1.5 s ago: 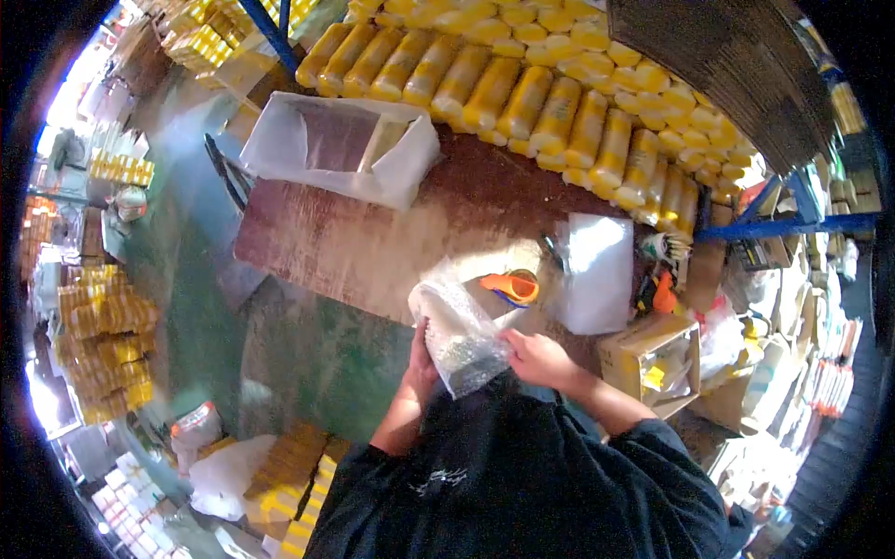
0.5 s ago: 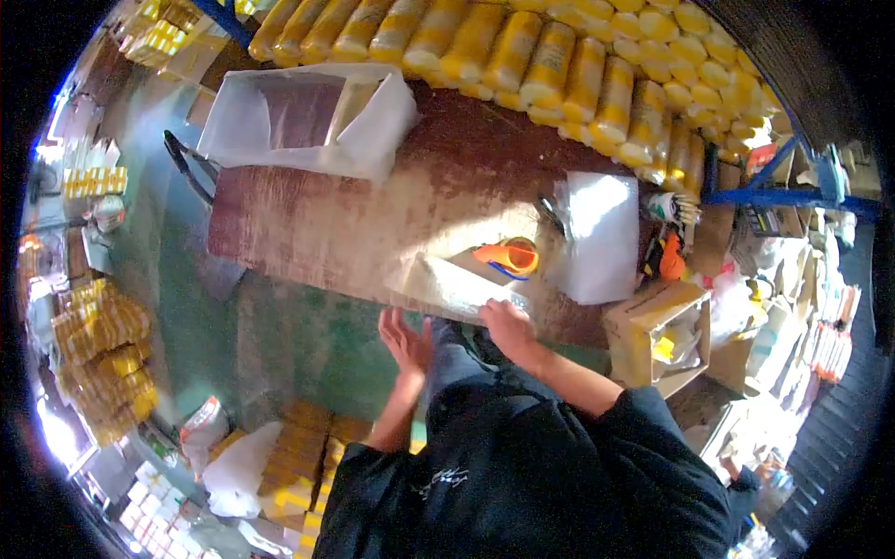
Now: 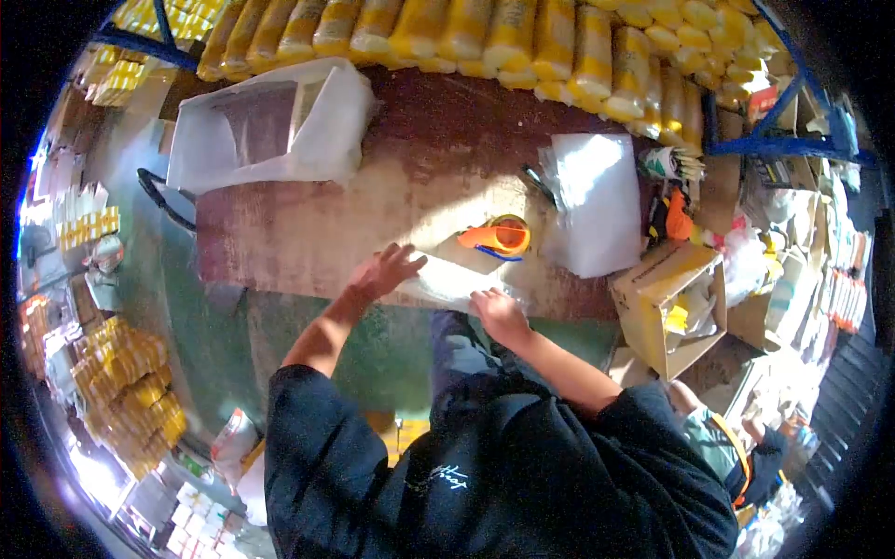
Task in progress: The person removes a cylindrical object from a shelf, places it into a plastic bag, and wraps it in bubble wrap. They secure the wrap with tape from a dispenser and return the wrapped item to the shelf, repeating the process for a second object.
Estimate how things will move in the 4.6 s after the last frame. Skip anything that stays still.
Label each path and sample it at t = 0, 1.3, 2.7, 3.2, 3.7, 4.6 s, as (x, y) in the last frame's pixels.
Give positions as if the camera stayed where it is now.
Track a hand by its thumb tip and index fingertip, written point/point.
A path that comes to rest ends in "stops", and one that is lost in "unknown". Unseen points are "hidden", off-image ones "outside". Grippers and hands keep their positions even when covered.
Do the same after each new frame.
bubble-wrapped cylindrical roll: (450, 282) (428, 269) (409, 271) (402, 259) (411, 263) (408, 247)
orange and blue tape dispenser: (498, 238) (498, 238) (471, 244) (453, 238) (460, 238) (462, 235)
left hand: (406, 274)/(414, 267) (453, 278)/(399, 265) (446, 262)/(425, 223) (446, 254)/(415, 221) (449, 254)/(419, 220) (449, 256)/(415, 205)
right hand: (475, 308)/(478, 300) (478, 296)/(486, 275) (468, 244)/(485, 260) (447, 237)/(466, 255) (455, 238)/(472, 259) (458, 234)/(479, 248)

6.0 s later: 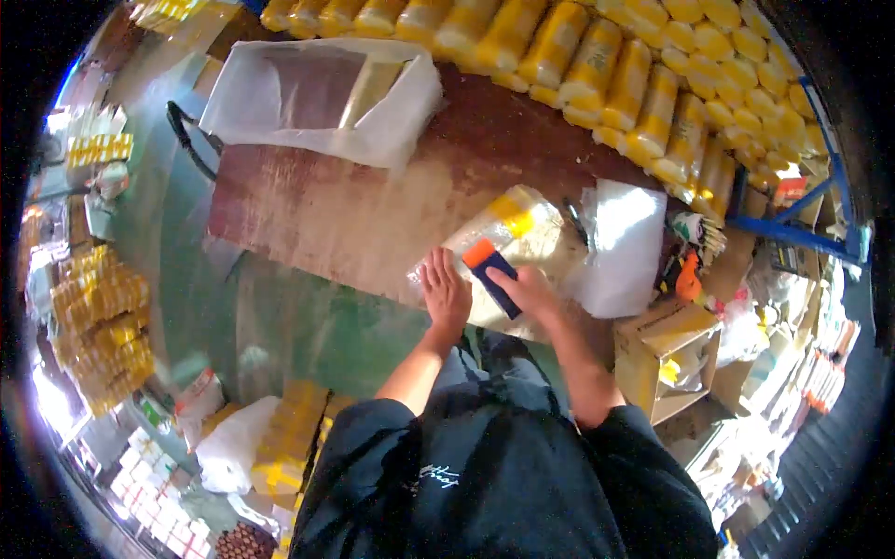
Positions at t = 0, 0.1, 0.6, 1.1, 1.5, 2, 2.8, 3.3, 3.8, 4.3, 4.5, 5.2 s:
bubble-wrapped cylindrical roll: (482, 240) (485, 239) (476, 220) (472, 218) (470, 218) (468, 218) (460, 224) (461, 217) (464, 292) (477, 303) (488, 300) (466, 315)
orange and blue tape dispenser: (492, 273) (480, 270) (477, 262) (481, 258) (485, 261) (484, 261) (498, 279) (534, 255) (555, 261) stops
left hand: (467, 281)/(444, 247) (465, 282)/(443, 251) (459, 264)/(436, 231) (455, 264)/(435, 221) (459, 264)/(435, 222) (463, 263)/(435, 227) (456, 266)/(429, 221) (467, 255)/(432, 227) (433, 272)/(472, 268) (462, 290)/(456, 270) (459, 281)/(466, 271) (474, 333)/(473, 328)
right hand: (491, 271)/(501, 290) (475, 265)/(496, 279) (473, 261)/(490, 277) (477, 257)/(491, 273) (480, 259)/(491, 275) (480, 261)/(491, 273) (491, 280)/(509, 285) (522, 269)/(534, 262) (523, 343)/(516, 321) (491, 342)/(483, 327) (506, 319)/(510, 313) (478, 304)/(480, 298)

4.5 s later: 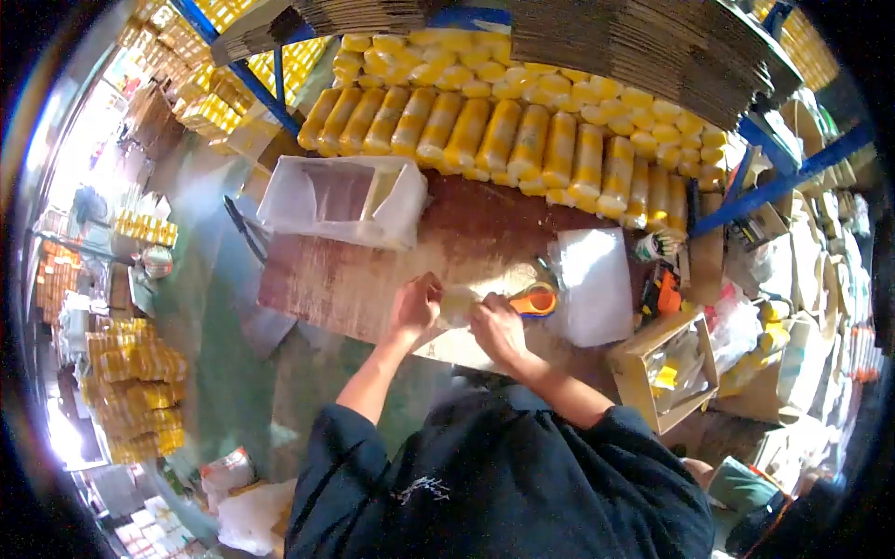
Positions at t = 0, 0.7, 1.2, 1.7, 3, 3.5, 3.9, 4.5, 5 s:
bubble-wrapped cylindrical roll: (456, 306) (444, 322) (446, 313) (450, 322) (451, 331) (438, 317) (408, 310) (410, 301) (428, 304)
orange and blue tape dispenser: (533, 300) (533, 300) (533, 300) (533, 300) (478, 329) (471, 328) (446, 322) (458, 315) (496, 325)
left hand: (434, 294)/(438, 287) (447, 329)/(446, 325) (451, 318)/(452, 300) (452, 323)/(433, 320) (463, 342)/(445, 312) (435, 301)/(434, 301) (405, 288)/(408, 274) (410, 294)/(410, 278) (456, 322)/(467, 296)
right hand: (471, 320)/(474, 315) (455, 319)/(456, 313) (449, 329)/(457, 302) (453, 318)/(469, 312) (478, 333)/(496, 342) (474, 332)/(485, 340) (451, 327)/(466, 334) (458, 320)/(475, 326) (495, 327)/(509, 337)

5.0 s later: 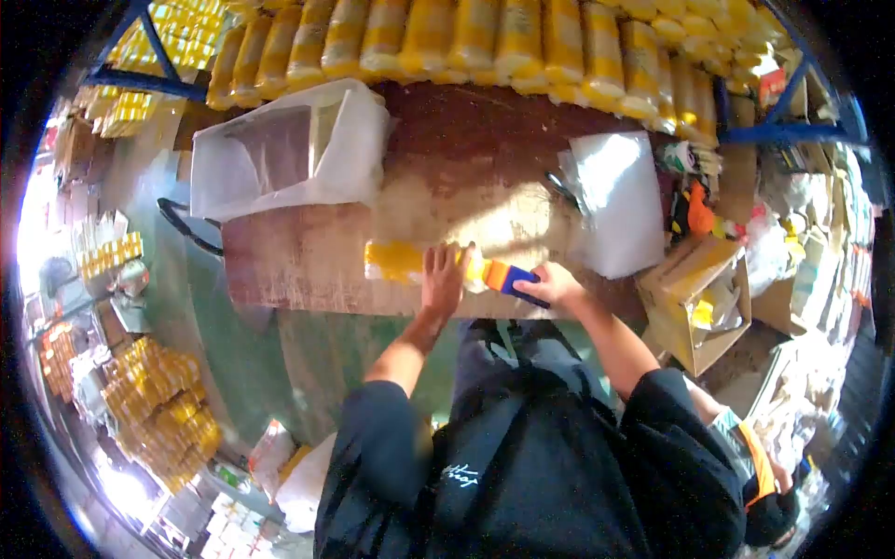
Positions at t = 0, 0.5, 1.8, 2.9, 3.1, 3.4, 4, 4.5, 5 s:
bubble-wrapped cylindrical roll: (422, 266) (429, 276) (451, 268) (429, 285) (455, 282) (443, 279) (661, 202) (670, 95) (668, 85)
orange and blue tape dispenser: (515, 282) (483, 287) (519, 285) (515, 297) (503, 289) (504, 242) (528, 252) stops
left hand: (462, 280)/(470, 247) (451, 304)/(439, 243) (463, 290)/(460, 246) (450, 300)/(435, 251) (486, 288)/(457, 255) (447, 278)/(413, 258) (602, 210)/(589, 184) (423, 389)/(420, 396) (346, 250)/(346, 246)
right hand: (514, 286)/(531, 289) (489, 299)/(508, 297) (516, 290)/(536, 290) (516, 306)/(531, 297) (517, 296)/(525, 287) (499, 246)/(488, 241) (664, 227)/(662, 210) (659, 75)/(667, 99) (637, 87)/(645, 87)

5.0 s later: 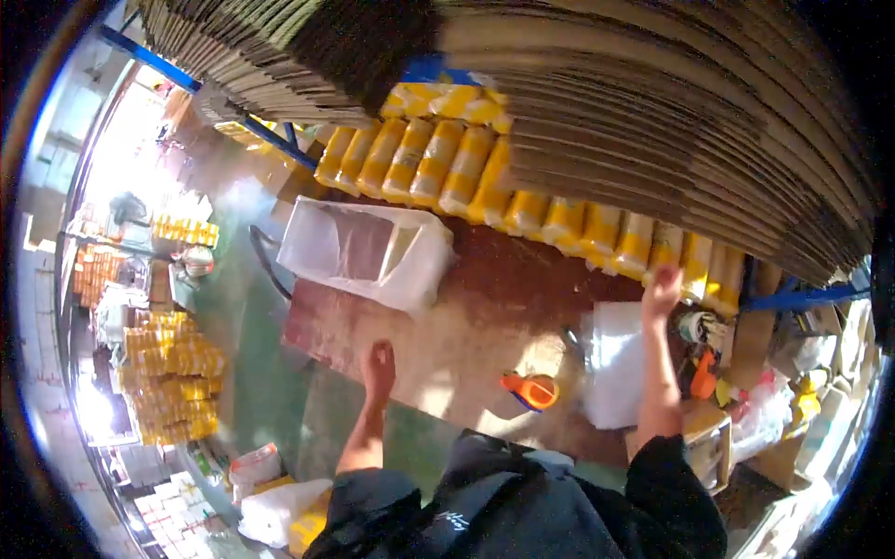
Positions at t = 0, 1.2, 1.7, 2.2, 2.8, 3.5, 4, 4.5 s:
cream cylindrical roll: (399, 254) (332, 283) (479, 470) (497, 495) (481, 465) (465, 409) (473, 416) (474, 409)
clear bubble wrap bag: (617, 363) (608, 365) (548, 378) (530, 418) (474, 401) (471, 410) (477, 415) (480, 410)
left hand: (389, 348)/(389, 345) (302, 283)/(320, 267) (467, 463)/(488, 438) (500, 483)/(501, 449) (434, 478)/(462, 450) (448, 411)/(471, 408) (449, 412)/(450, 407) (455, 383)/(454, 375)
right hand: (653, 267)/(663, 265) (598, 327)/(606, 330) (517, 410)/(515, 411) (522, 484)/(520, 475) (494, 462)/(478, 449) (478, 432)/(487, 435) (501, 442)/(501, 429) (484, 420)/(487, 411)

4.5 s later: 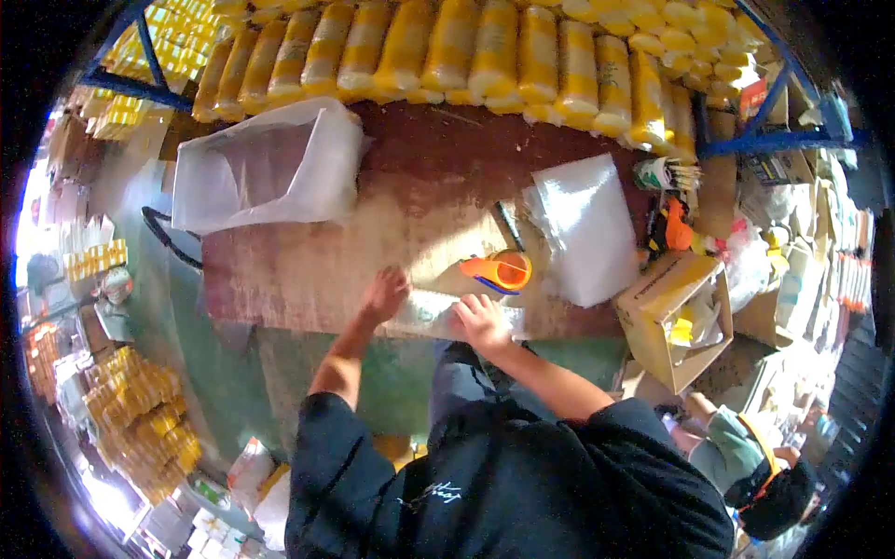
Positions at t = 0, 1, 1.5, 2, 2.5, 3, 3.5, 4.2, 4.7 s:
orange and blue tape dispenser: (499, 271) (496, 269) (472, 301) (456, 276) (454, 279) (446, 273) (460, 274) (474, 280) (506, 271)
cream cylindrical roll: (441, 313) (424, 292) (419, 314) (404, 302) (404, 296) (400, 293) (406, 281) (400, 275) (445, 266)
clear bubble wrap bag: (446, 314) (421, 288) (415, 317) (401, 306) (401, 299) (397, 296) (405, 283) (399, 277) (444, 267)
left hand: (407, 291)/(404, 282) (442, 302)/(393, 282) (454, 313)/(432, 271) (441, 291)/(408, 254) (447, 295)/(419, 256) (437, 284)/(396, 250) (434, 289)/(411, 250) (428, 270)/(407, 237) (468, 270)/(437, 233)
right hand: (458, 322)/(459, 310) (492, 289)/(502, 271) (471, 309)/(489, 310) (450, 278)/(475, 291) (447, 275)/(463, 294) (441, 271)/(456, 289) (451, 276)/(473, 288) (464, 274)/(487, 279) (502, 274)/(514, 293)

